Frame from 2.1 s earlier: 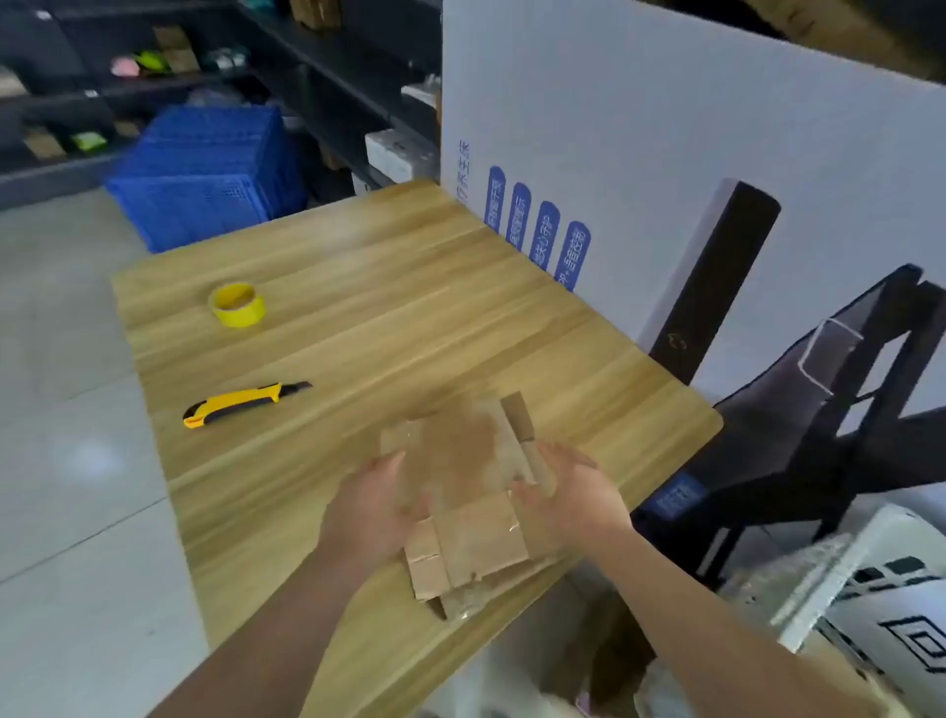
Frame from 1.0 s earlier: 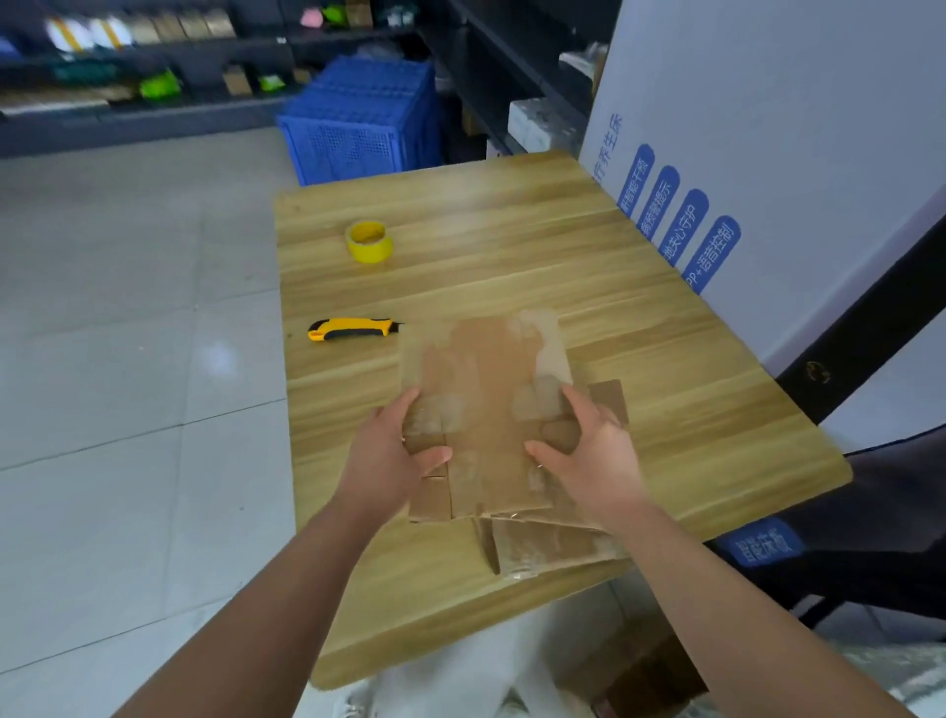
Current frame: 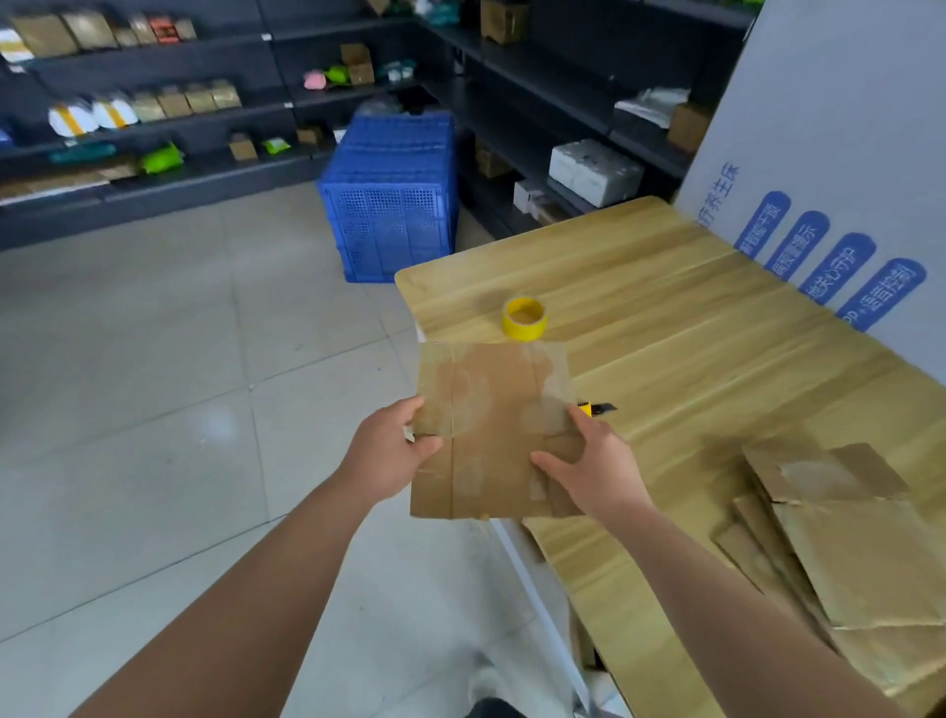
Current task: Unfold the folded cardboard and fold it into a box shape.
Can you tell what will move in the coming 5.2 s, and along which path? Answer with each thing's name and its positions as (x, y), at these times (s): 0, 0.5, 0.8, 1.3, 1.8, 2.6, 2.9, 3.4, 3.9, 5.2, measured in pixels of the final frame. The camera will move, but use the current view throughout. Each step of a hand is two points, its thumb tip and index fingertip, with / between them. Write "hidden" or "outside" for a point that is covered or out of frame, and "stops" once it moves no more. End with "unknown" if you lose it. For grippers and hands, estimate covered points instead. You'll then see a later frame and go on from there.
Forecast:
small brown cardboard box: (495, 429) (499, 365) (502, 344) (533, 319) (603, 347) (583, 311) (569, 305) (551, 283) (550, 284) (556, 290)
yellow tape roll: (523, 318) (523, 318) (523, 318) (527, 304) (531, 288) (501, 199) stops
left hand: (440, 438)/(420, 393) (459, 359)/(449, 335) (467, 334)/(466, 316) (502, 301)/(514, 284) (526, 336)/(555, 306) (554, 299)/(569, 286) (564, 290)/(574, 276) (558, 250)/(558, 252) (558, 235)/(561, 256) (548, 261)/(555, 255)
right hand: (535, 453)/(565, 407) (521, 378)/(555, 361) (518, 356)/(555, 347) (544, 342)/(582, 334) (611, 368)/(655, 366) (584, 325)/(614, 322) (573, 315)/(591, 306) (573, 301)/(579, 293) (571, 306)/(605, 310) (593, 304)/(633, 311)

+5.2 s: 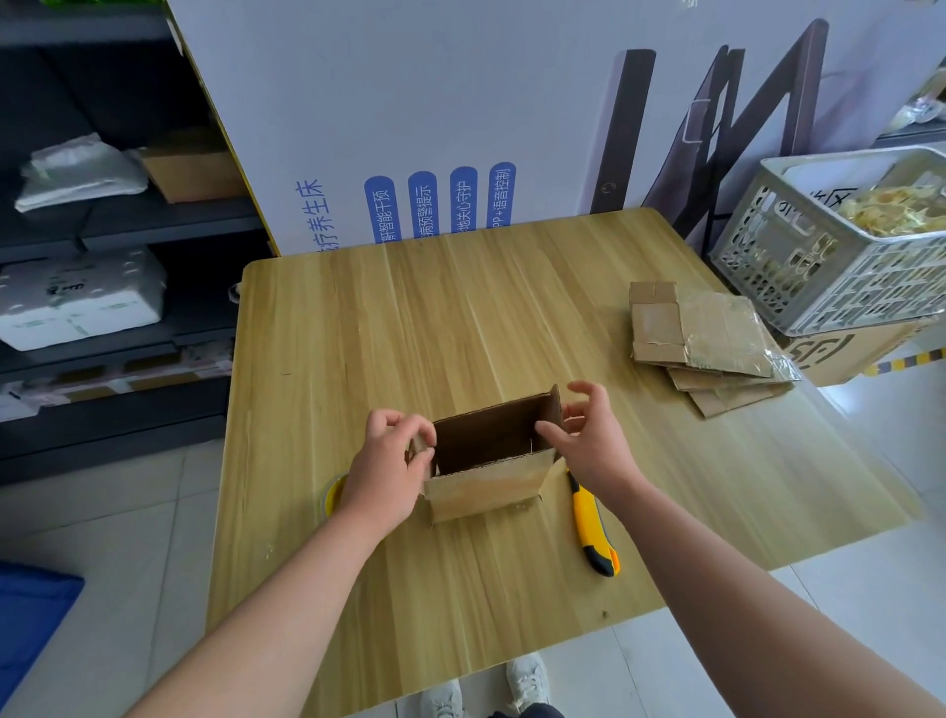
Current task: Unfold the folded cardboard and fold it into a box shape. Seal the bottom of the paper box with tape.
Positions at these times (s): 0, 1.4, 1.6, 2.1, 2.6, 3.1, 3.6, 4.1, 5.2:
small brown cardboard box: (491, 456) (494, 455) (493, 457) (493, 461) (489, 483) (479, 482) (479, 484) (491, 501) (488, 504)
yellow tape roll: (338, 497) (338, 497) (338, 497) (338, 497) (338, 497) (376, 483) (393, 452) (461, 448) (488, 464)
left hand: (429, 446)/(434, 433) (455, 429)/(458, 434) (455, 462)/(451, 436) (449, 455)/(461, 433) (444, 479)/(455, 461) (409, 493)/(394, 451) (413, 488)/(374, 435) (471, 466)/(457, 437) (469, 449)/(467, 450)
right hand: (542, 419)/(566, 382) (557, 417)/(531, 432) (554, 421)/(536, 429) (542, 449)/(530, 420) (534, 484)/(524, 452) (510, 494)/(506, 453) (509, 495)/(506, 453) (499, 497)/(495, 451) (503, 477)/(497, 470)

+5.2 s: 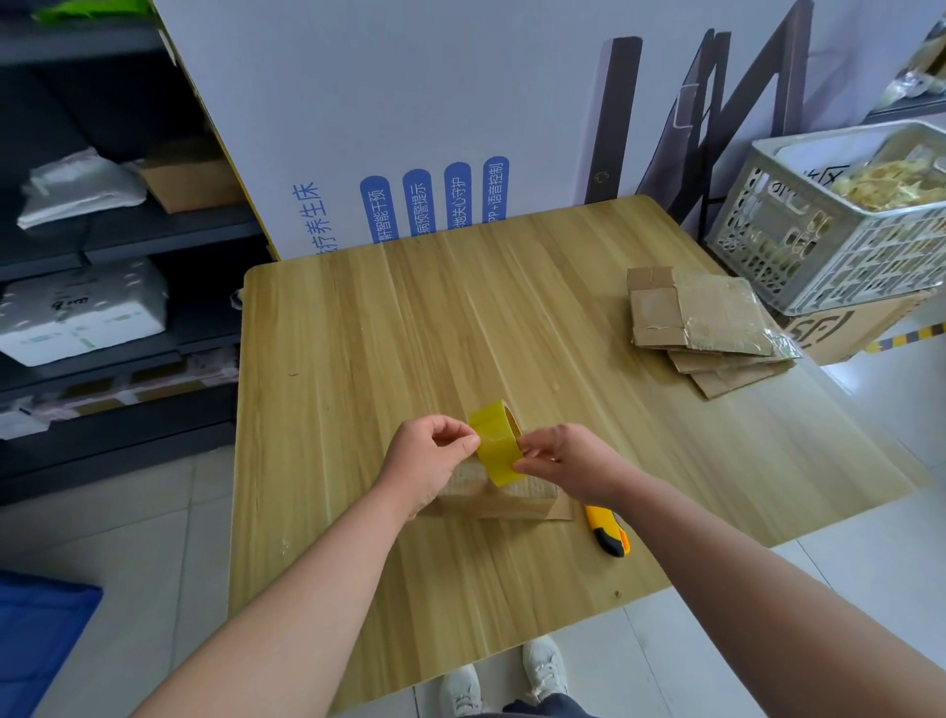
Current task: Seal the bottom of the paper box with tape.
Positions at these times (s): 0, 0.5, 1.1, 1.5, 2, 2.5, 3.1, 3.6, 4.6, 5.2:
yellow tape roll: (497, 443) (494, 443) (496, 440) (494, 442) (493, 446) (489, 427) (496, 435) (502, 439) (470, 442) (456, 439)
left hand: (477, 436)/(474, 437) (471, 435)/(473, 434) (468, 419)/(470, 422) (479, 449)/(478, 445) (493, 440)/(477, 442) (452, 418)/(457, 429) (443, 434)/(448, 443) (431, 434)/(430, 447) (421, 452)/(422, 464) (436, 465)/(440, 468)
right hand: (511, 462)/(505, 456) (510, 464)/(513, 463) (513, 458)/(516, 457) (509, 462)/(508, 459) (504, 470)/(499, 465) (511, 444)/(511, 410) (505, 462)/(508, 423) (498, 440)/(504, 413) (463, 454)/(471, 426) (456, 453)/(466, 426)

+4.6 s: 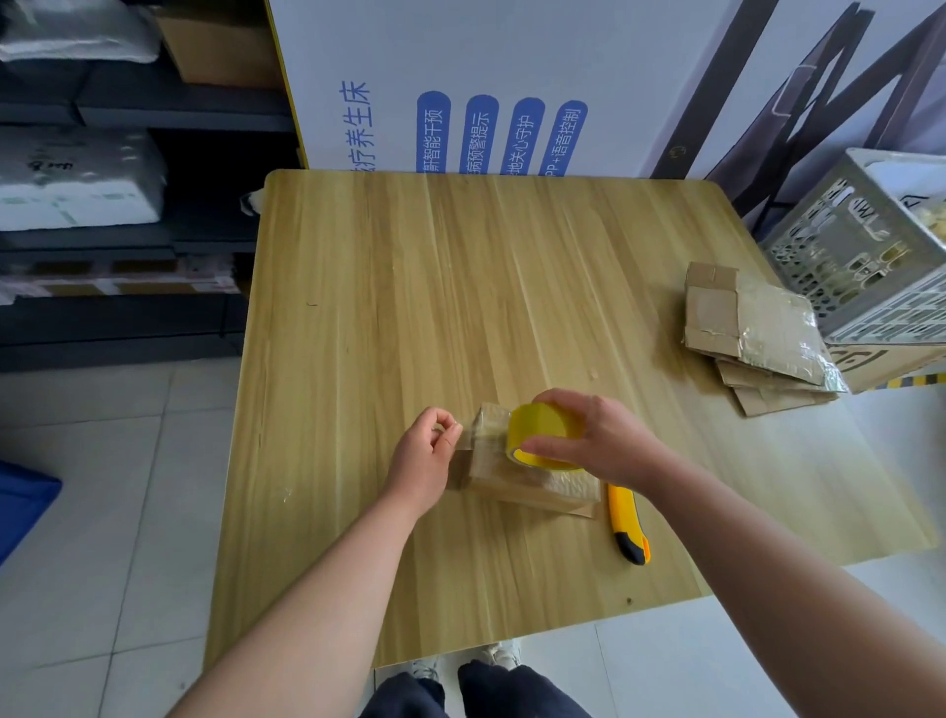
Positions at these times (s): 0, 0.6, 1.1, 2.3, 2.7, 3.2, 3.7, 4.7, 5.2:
small brown cardboard box: (528, 472) (524, 472) (526, 473) (535, 456) (508, 445) (494, 416) (498, 410) (500, 406) (505, 402)
yellow tape roll: (545, 437) (537, 433) (538, 433) (645, 469) (609, 465) (566, 465) (570, 467) (578, 490) (575, 492)
left hand: (456, 423)/(456, 436) (468, 439)/(473, 443) (462, 465)/(472, 446) (499, 487)/(500, 399) (466, 475)/(474, 389) (461, 405)/(460, 365) (514, 430)/(490, 381) (512, 436)/(506, 411) (560, 467)/(507, 406)
right hand: (520, 441)/(527, 409) (510, 438)/(519, 408) (510, 436)/(520, 406) (611, 467)/(623, 434) (577, 462)/(587, 436) (541, 442)/(552, 442) (558, 444)/(562, 447) (579, 478)/(572, 461) (579, 491)/(568, 470)

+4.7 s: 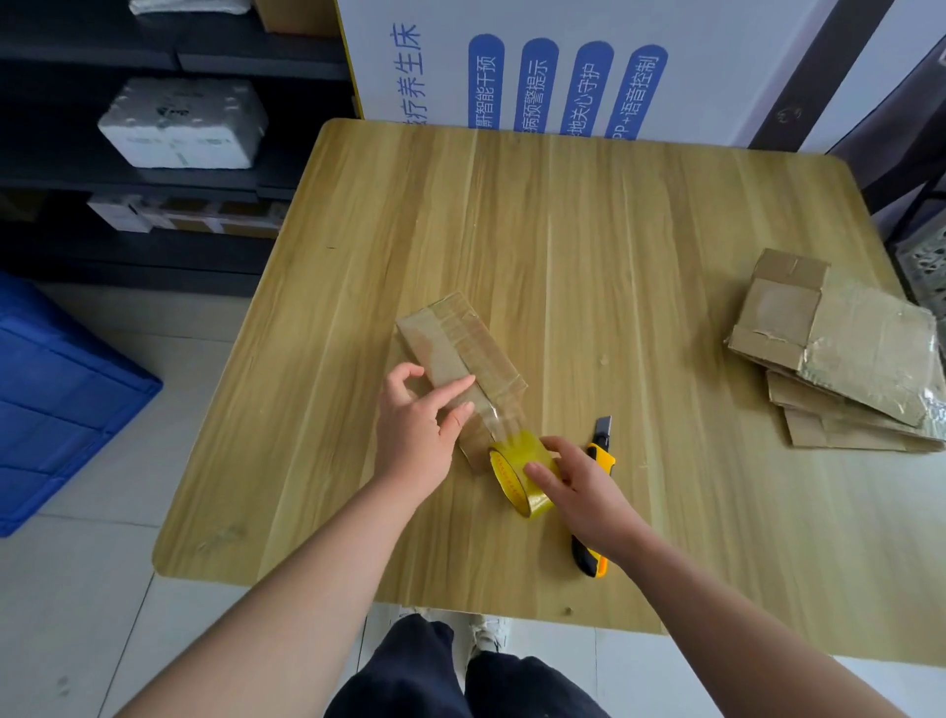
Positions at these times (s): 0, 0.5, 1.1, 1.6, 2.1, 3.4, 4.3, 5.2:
small brown cardboard box: (461, 367) (462, 361) (465, 356) (468, 355) (469, 357) (470, 367) (478, 423) (478, 423)
yellow tape roll: (525, 474) (523, 475) (526, 482) (511, 486) (471, 502) (429, 463) (455, 386) (526, 288)
yellow and black utility knife: (594, 496) (594, 496) (613, 481) (621, 424) (596, 461) stops
left hand: (466, 401)/(468, 375) (514, 445)/(466, 368) (512, 435)/(467, 364) (509, 432)/(472, 359) (493, 456)/(477, 360) (449, 381)/(455, 369) (425, 320)/(422, 318) (435, 285)/(411, 274)
right hand: (527, 461)/(528, 442) (526, 476)/(527, 452) (593, 472)/(601, 440) (572, 419)/(573, 426) (559, 425)/(550, 379) (500, 406)/(499, 350) (479, 373)/(478, 374) (509, 279)/(521, 282)

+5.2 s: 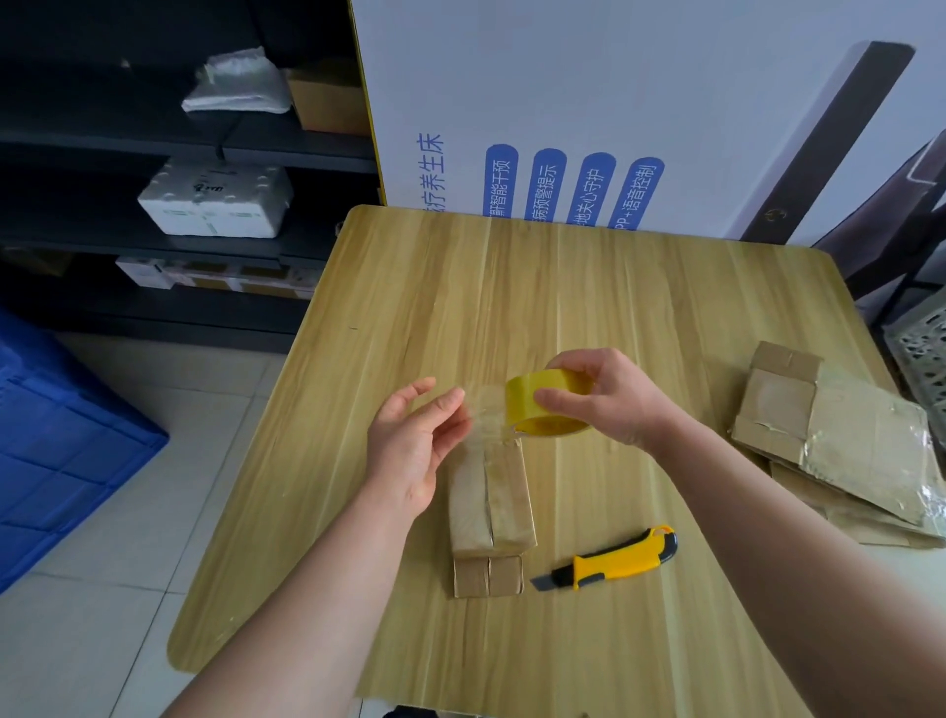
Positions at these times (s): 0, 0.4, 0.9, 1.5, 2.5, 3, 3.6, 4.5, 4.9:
small brown cardboard box: (489, 500) (489, 500) (489, 500) (489, 500) (451, 496) (431, 460) (450, 443) (424, 432) (423, 430)
yellow tape roll: (547, 403) (579, 407) (567, 421) (565, 424) (525, 456) (498, 475) (512, 507) (496, 523) (497, 520)
left hand: (463, 396)/(439, 381) (432, 390)/(407, 383) (441, 422)/(417, 418) (443, 427)/(423, 423) (438, 416)/(429, 407) (456, 420)/(440, 385) (465, 463)/(467, 396) (481, 483)/(447, 430) (478, 492)/(443, 429)
right hand: (532, 395)/(542, 396) (549, 387)/(563, 394) (539, 411)/(561, 418) (537, 417)/(558, 422) (503, 439)/(521, 452) (494, 459)/(500, 472) (514, 487)/(518, 506) (503, 516)/(508, 531) (587, 579)/(576, 534)

